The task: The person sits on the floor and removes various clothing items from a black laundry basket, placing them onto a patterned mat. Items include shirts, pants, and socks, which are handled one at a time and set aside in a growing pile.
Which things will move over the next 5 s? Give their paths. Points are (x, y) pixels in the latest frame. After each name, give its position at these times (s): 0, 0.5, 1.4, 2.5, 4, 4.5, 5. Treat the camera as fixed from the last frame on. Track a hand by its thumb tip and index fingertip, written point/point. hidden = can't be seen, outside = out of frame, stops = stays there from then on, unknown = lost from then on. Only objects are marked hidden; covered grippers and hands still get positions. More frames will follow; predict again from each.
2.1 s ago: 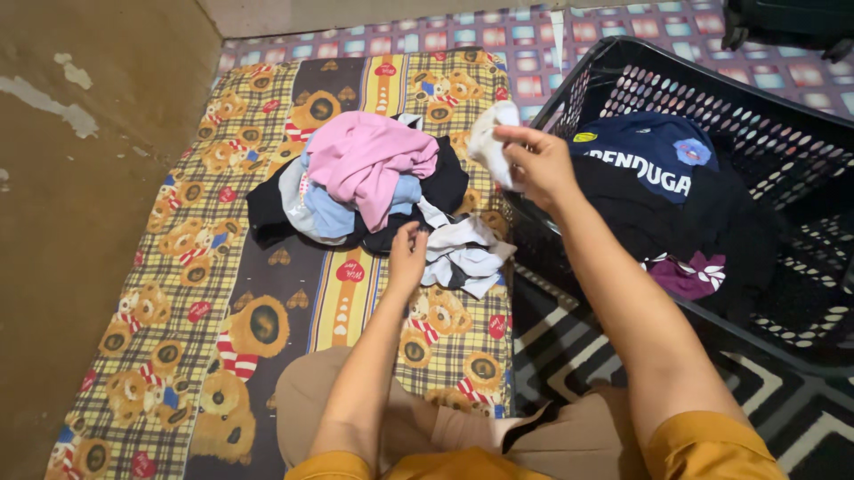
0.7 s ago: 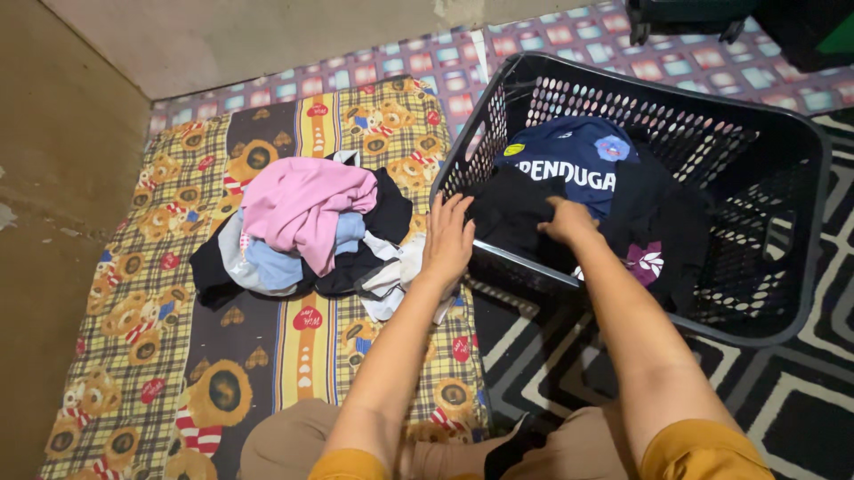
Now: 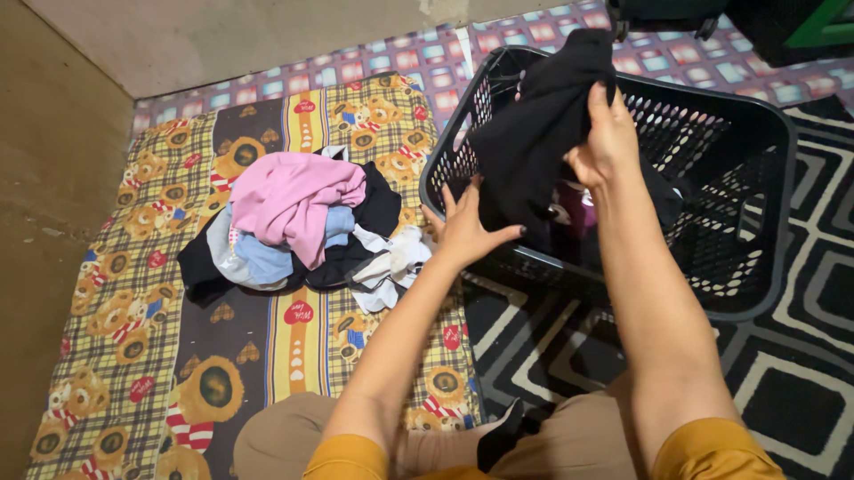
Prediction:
black garment with purple print: (540, 140) (475, 154) (245, 209) (225, 285) stops
black shirt with red lettering: hidden hidden (496, 206) (520, 205) (209, 119) (225, 207) (240, 193)
left hand: (515, 231)/(471, 183) (381, 139)/(374, 126) (118, 191)/(131, 197) (486, 198)/(476, 163) (164, 52)/(117, 10) (225, 204)/(174, 161) (279, 232)/(254, 208)
right hand: (598, 84)/(586, 67) (530, 128)/(536, 109) (278, 180)/(285, 154) (553, 193)/(561, 168) (355, 56)/(341, 32) (313, 175)/(322, 144) (317, 222)/(301, 191)

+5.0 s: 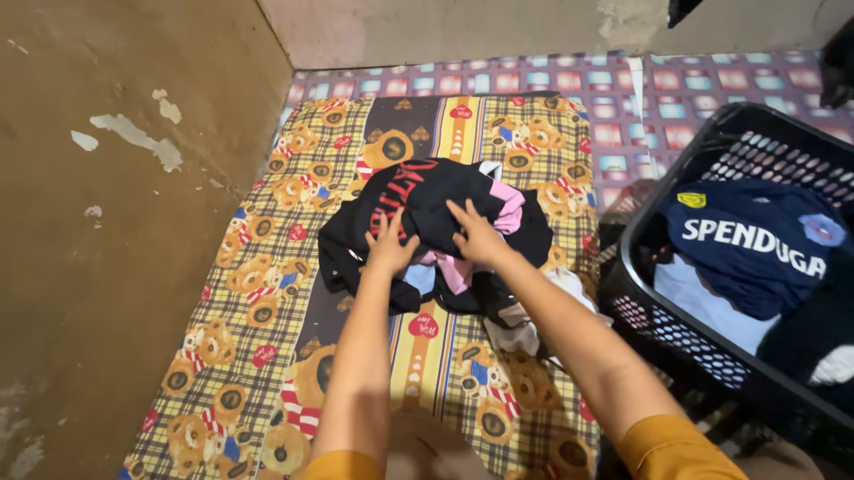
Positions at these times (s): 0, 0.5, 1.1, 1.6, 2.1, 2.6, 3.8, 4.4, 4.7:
black shirt with red lettering: (424, 203) (437, 213) (556, 253) stops
navy SPENDUGA jersey: (751, 240) (751, 240) (751, 240) (735, 247) (769, 252) (680, 195) (381, 237) (375, 230) (375, 230)
black leggings: hidden hidden hidden hidden hidden hidden (804, 375) (804, 375) (750, 352)
left hand: (423, 241)/(403, 208) (416, 255)/(401, 219) (676, 268)/(676, 231) (675, 288)/(674, 250) (699, 303)/(670, 219) (651, 186)/(648, 172) (456, 236)/(420, 197) (697, 272)/(696, 231) (677, 288)/(682, 256)
right hand: (456, 238)/(451, 202) (477, 255)/(467, 225) (748, 257)/(739, 245) (740, 298)/(746, 282) (798, 235)/(791, 222) outside (614, 209)/(621, 174) (774, 271)/(771, 256) (741, 336)/(743, 314)

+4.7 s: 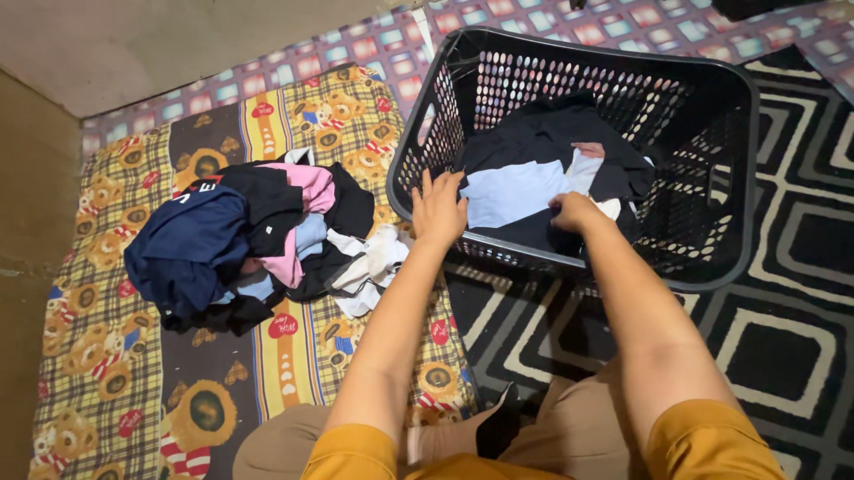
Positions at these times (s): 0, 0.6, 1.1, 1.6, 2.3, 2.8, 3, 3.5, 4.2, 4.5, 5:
black leggings: (540, 232) (526, 177) (522, 121) (483, 139) (238, 205) (279, 265) (325, 301) stops
left hand: (466, 203)/(459, 174) (484, 216)/(462, 172) (516, 201)/(497, 166) (388, 139)/(416, 136) (129, 205)/(174, 187) (243, 250)/(194, 215) (278, 274)/(236, 221) (290, 279)/(258, 237) (406, 218)/(392, 186) (479, 192)/(472, 165) (483, 205)/(477, 180)
right hand: (551, 221)/(549, 203) (537, 139)/(546, 138) (613, 28)/(595, 17) (588, 87)/(611, 54) (328, 168)/(301, 119) (296, 226)/(268, 195) (304, 242)/(267, 209) (342, 230)/(317, 216) (520, 162)/(508, 150) (547, 179)/(544, 160) (559, 202)/(571, 194)

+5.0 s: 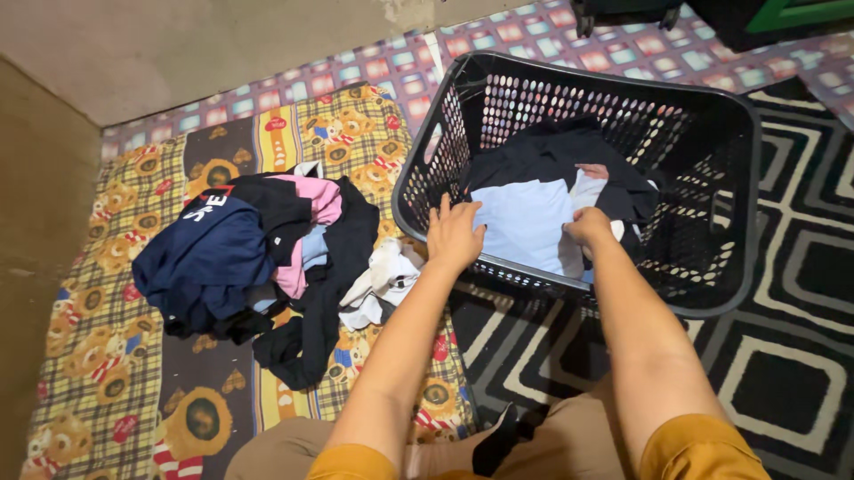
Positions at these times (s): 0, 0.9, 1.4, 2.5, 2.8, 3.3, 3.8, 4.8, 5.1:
light blue shirt: (527, 224) (521, 165) (519, 156) (351, 198) (333, 193) (189, 200) (249, 247) (228, 244) (228, 244)
black shirt with colorful graphic: (547, 157) (547, 157) (547, 157) (547, 157) (547, 157) (547, 157) (547, 157) (547, 157) (518, 199)
left hand: (483, 229)/(478, 203) (458, 199)/(446, 172) (438, 179)/(430, 177) (240, 164)/(234, 174) (178, 163)/(175, 178) outside (245, 268)/(211, 242) (465, 205)/(459, 175) (460, 218)/(457, 195)
right hand: (560, 227)/(572, 218) (558, 129)/(564, 126) (588, 98)/(603, 103) (456, 205)/(452, 198) (430, 206)/(435, 207) (273, 165)/(280, 161) (283, 251)/(261, 218) (537, 178)/(533, 165) (533, 218)/(530, 188)

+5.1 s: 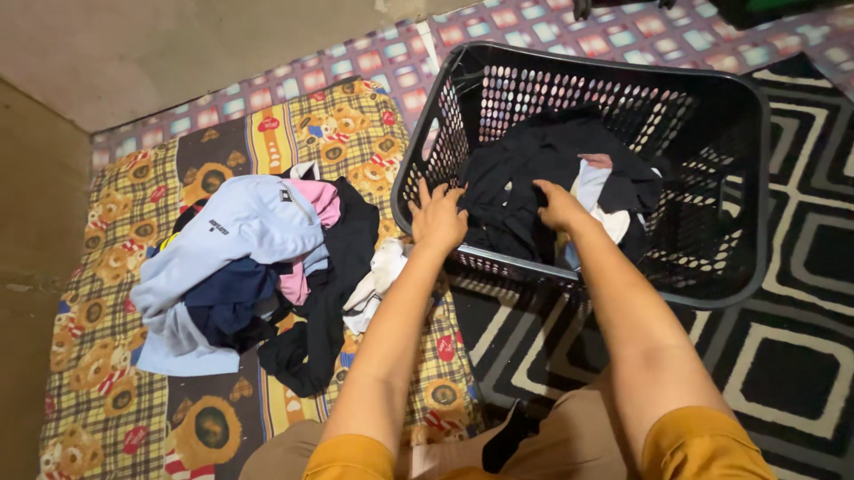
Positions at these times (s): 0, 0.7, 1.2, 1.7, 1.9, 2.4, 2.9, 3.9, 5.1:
black shirt with colorful graphic: (523, 193) (516, 184) (525, 120) (526, 106) (419, 100) (147, 174) (215, 232) (208, 238) (208, 238)
left hand: (465, 216)/(460, 192) (462, 217)/(457, 189) (493, 221)/(437, 156) (429, 134)/(422, 109) (338, 91)/(359, 88) (45, 195)/(46, 178) (238, 267)/(196, 247) (482, 191)/(463, 148) (485, 221)/(481, 193)
right hand: (539, 212)/(535, 181) (529, 164)/(545, 155) (584, 75)/(586, 63) (661, 54)/(651, 32) (528, 108)/(544, 76) (261, 193)/(270, 146) (283, 236)/(290, 198) (559, 159)/(557, 140) (569, 220)/(584, 191)

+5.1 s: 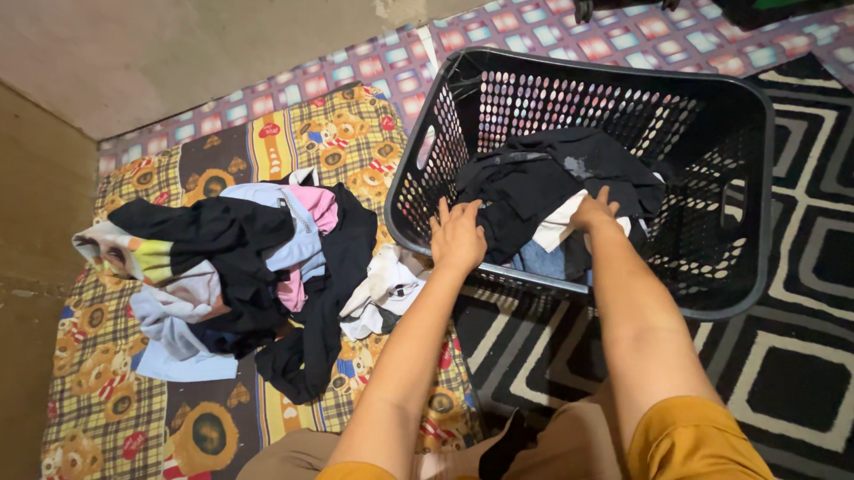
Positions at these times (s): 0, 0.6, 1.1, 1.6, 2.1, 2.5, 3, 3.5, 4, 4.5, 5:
black garment with white text: (540, 184) (528, 181) (497, 170) (554, 161) (529, 169) (261, 159) (190, 247) (214, 238) (208, 244) (192, 240) (192, 240)
left hand: (482, 231)/(478, 202) (492, 229)/(477, 196) (421, 179)/(424, 175) (487, 182)/(470, 159) (388, 130)/(387, 125) (91, 116)/(91, 114) (113, 252)/(54, 245) (197, 252)/(182, 256) (184, 253)/(141, 251) (403, 189)/(377, 158) (476, 222)/(465, 194)
right hand: (570, 228)/(586, 199) (585, 126)/(583, 115) (569, 97)/(569, 82) (655, 77)/(685, 52) (669, 97)/(663, 58) (369, 115)/(349, 78) (241, 241)/(221, 190) (247, 261)/(237, 215) (291, 254)/(266, 229) (474, 180)/(466, 158) (574, 199)/(579, 168)

